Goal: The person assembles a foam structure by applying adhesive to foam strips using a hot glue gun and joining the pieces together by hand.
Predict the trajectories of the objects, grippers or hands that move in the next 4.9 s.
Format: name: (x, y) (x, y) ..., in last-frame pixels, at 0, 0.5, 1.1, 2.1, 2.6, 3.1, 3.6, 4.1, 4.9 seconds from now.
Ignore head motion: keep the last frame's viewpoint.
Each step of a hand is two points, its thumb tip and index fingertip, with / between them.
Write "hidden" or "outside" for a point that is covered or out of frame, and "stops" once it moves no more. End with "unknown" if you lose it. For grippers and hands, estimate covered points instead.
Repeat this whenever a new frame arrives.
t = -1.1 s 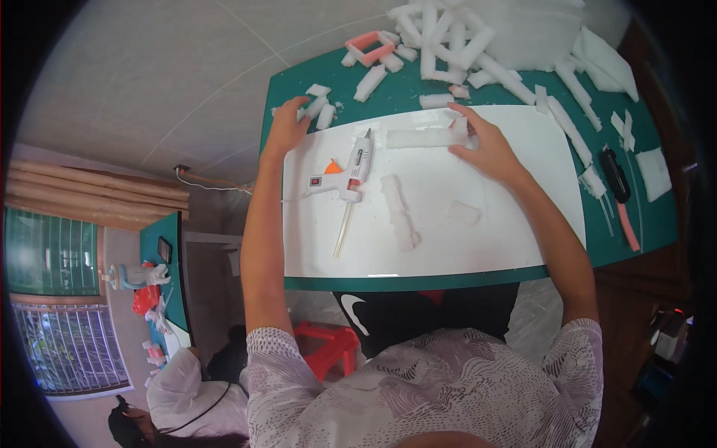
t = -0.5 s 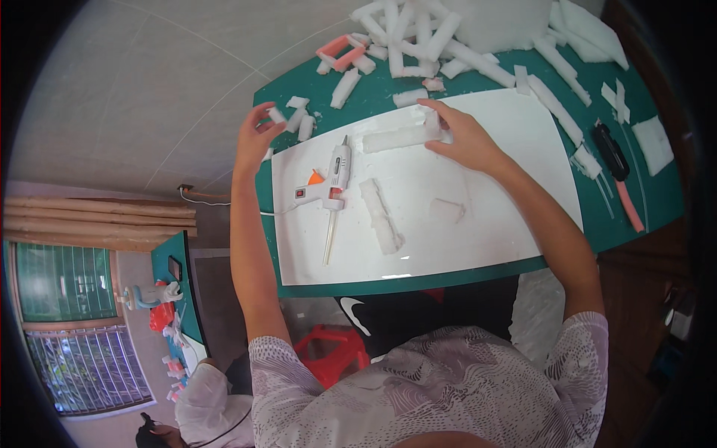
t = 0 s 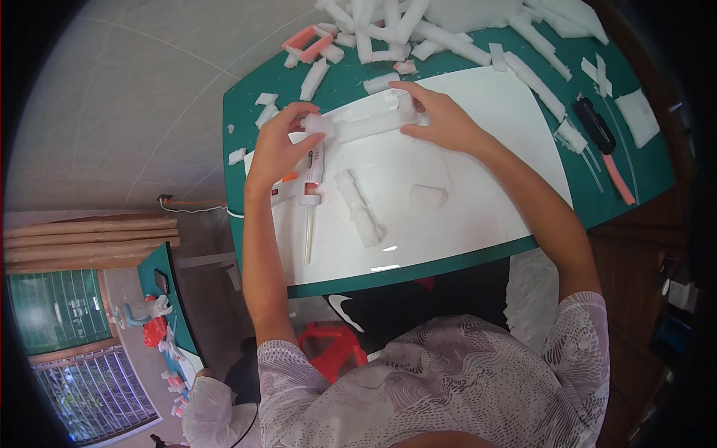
short white foam block: (315, 124) (326, 128) (328, 128) (329, 127) (330, 129) (329, 129) (330, 129) (333, 127) (327, 97)
left hand: (322, 137)/(316, 111) (331, 139)/(327, 116) (333, 140)/(330, 118) (335, 141)/(328, 121) (335, 142)/(328, 123) (336, 144)/(329, 124) (337, 143)/(331, 125) (338, 141)/(337, 120) (337, 130)/(328, 65)
right hand: (405, 131)/(392, 85) (405, 132)/(392, 85) (408, 133)/(395, 87) (408, 132)/(395, 89) (409, 133)/(397, 82) (407, 133)/(398, 73) (409, 134)/(398, 78) (409, 133)/(398, 79) (405, 117)/(409, 69)

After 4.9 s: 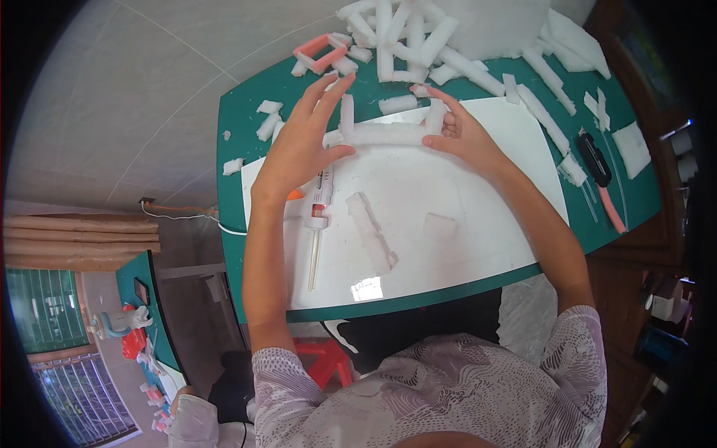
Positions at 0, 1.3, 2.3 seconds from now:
short white foam block: (347, 114) (338, 157) (338, 155)
long white foam strip with upright end piece: (388, 134) (382, 153) (378, 152)
left hand: (353, 150)/(354, 80) (318, 87)/(322, 72) (417, 59)/(432, 50)
right hand: (422, 143)/(428, 93) (416, 163)/(411, 100) (413, 162)/(405, 101)

